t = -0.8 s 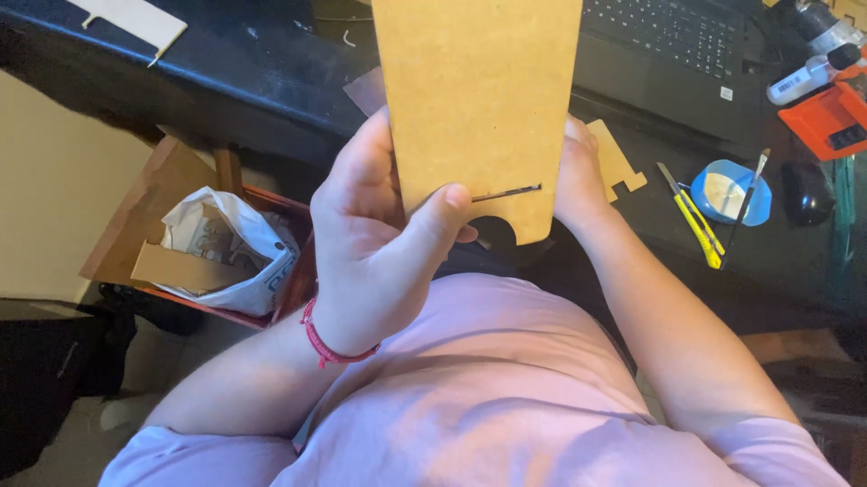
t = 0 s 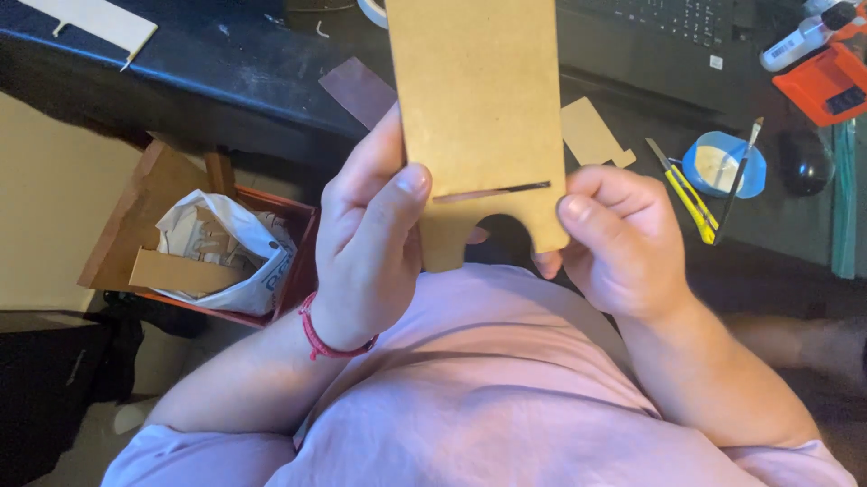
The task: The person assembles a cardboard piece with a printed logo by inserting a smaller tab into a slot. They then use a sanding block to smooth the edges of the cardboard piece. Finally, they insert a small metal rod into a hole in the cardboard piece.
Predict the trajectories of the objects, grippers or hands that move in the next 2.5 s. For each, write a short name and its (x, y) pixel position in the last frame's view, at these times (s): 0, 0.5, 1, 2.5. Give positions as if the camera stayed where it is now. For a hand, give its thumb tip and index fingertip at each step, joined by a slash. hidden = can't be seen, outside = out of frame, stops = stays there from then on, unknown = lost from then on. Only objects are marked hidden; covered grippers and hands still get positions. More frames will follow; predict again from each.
large slotted cardboard panel with arched notch: (480, 108) (436, 157) (455, 174) (435, 299)
left hand: (419, 168)/(463, 99) (425, 190)/(341, 112) (426, 181)/(408, 135) (458, 331)/(461, 267)
right hand: (567, 204)/(557, 227) (567, 224)/(559, 256) (555, 218)/(548, 266) (384, 146)/(383, 93)

